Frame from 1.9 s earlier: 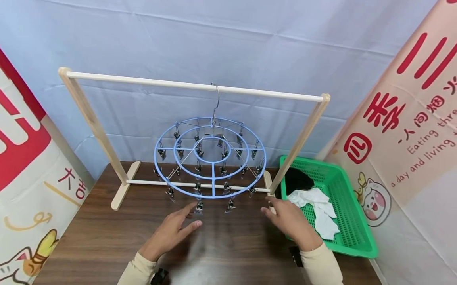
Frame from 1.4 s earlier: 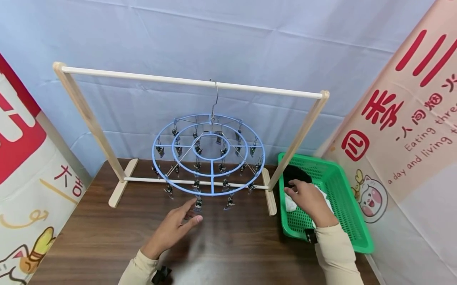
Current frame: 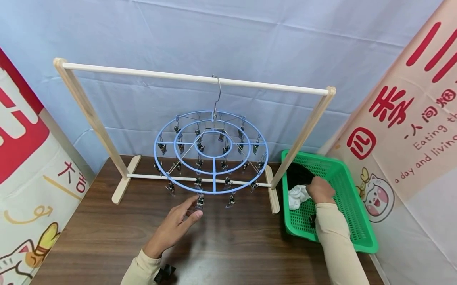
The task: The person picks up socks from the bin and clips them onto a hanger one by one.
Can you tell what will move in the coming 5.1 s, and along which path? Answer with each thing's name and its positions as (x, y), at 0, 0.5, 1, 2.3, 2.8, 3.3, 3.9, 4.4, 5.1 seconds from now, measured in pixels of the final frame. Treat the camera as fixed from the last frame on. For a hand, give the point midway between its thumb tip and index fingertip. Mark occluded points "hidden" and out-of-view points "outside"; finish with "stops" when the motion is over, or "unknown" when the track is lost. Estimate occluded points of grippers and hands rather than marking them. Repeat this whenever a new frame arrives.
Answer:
white sock: (301, 194) (307, 192) (310, 193) (312, 191) (312, 188) (309, 185) (307, 183) (303, 186) hidden
right hand: (315, 190) (325, 193) (325, 195) (331, 184) (328, 178) (324, 176) (326, 170) (325, 168) (320, 176)

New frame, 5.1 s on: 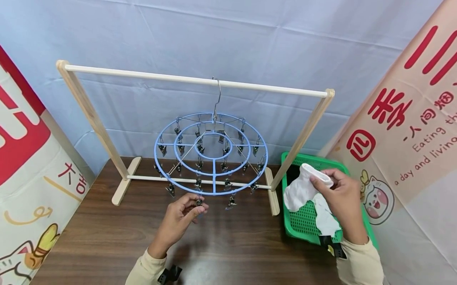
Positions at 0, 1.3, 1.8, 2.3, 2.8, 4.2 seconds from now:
white sock: (302, 188) (254, 224) (235, 229) (225, 232) (221, 232) (216, 230)
right hand: (319, 177) (261, 211) (241, 216) (229, 218) (224, 219) (218, 216)

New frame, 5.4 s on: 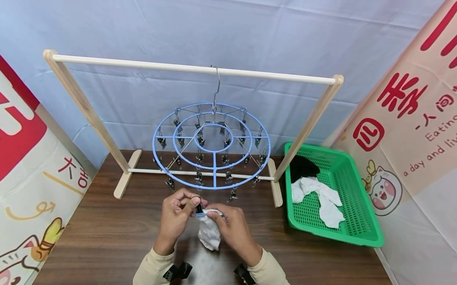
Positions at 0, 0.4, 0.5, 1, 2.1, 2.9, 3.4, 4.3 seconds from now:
white sock: (209, 230) (206, 231) (206, 231) (206, 226) (194, 208) stops
left hand: (204, 199) (204, 199) (204, 200) (204, 197) (203, 196) (219, 205) (231, 207) (235, 203)
right hand: (211, 211) (209, 210) (210, 211) (215, 211) (238, 216) (272, 197) (304, 174) (311, 158)

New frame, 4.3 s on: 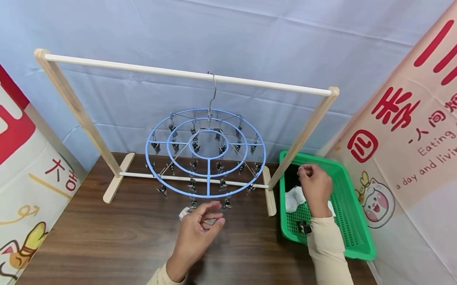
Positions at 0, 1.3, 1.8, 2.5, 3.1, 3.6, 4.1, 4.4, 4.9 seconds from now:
right hand: (305, 167) (306, 196) (301, 198) (315, 199) unknown

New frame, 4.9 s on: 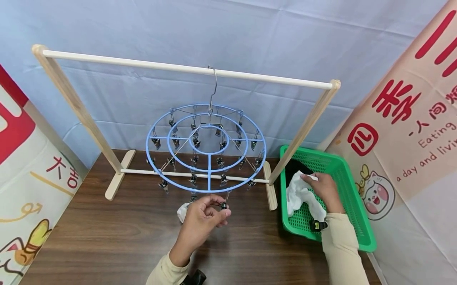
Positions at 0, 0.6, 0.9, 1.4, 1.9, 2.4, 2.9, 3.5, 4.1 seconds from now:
white sock: (299, 189) (299, 186) (299, 185) (294, 186) (280, 202) (265, 210) (253, 217) (243, 223) (233, 229)
right hand: (311, 180) (310, 174) (313, 170) (312, 171) (294, 187) (276, 197) (261, 204) (247, 212) (237, 216)

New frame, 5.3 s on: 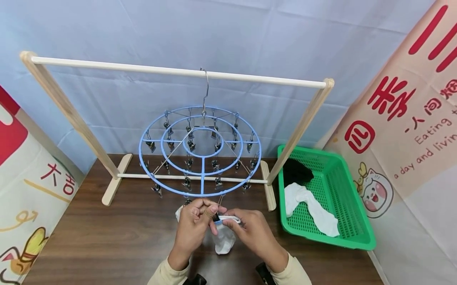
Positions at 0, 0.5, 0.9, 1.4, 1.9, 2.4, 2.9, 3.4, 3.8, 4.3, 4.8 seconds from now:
round blue clip hanger: (202, 148) (204, 148) (202, 147) (201, 147) (202, 147) (203, 147) (203, 147) (204, 147) (204, 147) (205, 148) (212, 147)
white sock: (224, 236) (223, 235) (218, 225) (222, 220) (221, 225) stops
black sock: (297, 172) (297, 172) (297, 172) (297, 172) (297, 172) (297, 172) (297, 172) (300, 169) (298, 169) (298, 173) (306, 174)
left hand: (224, 207) (226, 205) (226, 205) (225, 205) (220, 200) (219, 191) (216, 192) (204, 193) (193, 192) (176, 187) (173, 180)
right hand: (228, 220) (231, 220) (245, 211) (285, 195) (310, 189) (305, 183) (306, 185) (306, 185) (305, 185) (307, 180) (312, 173)

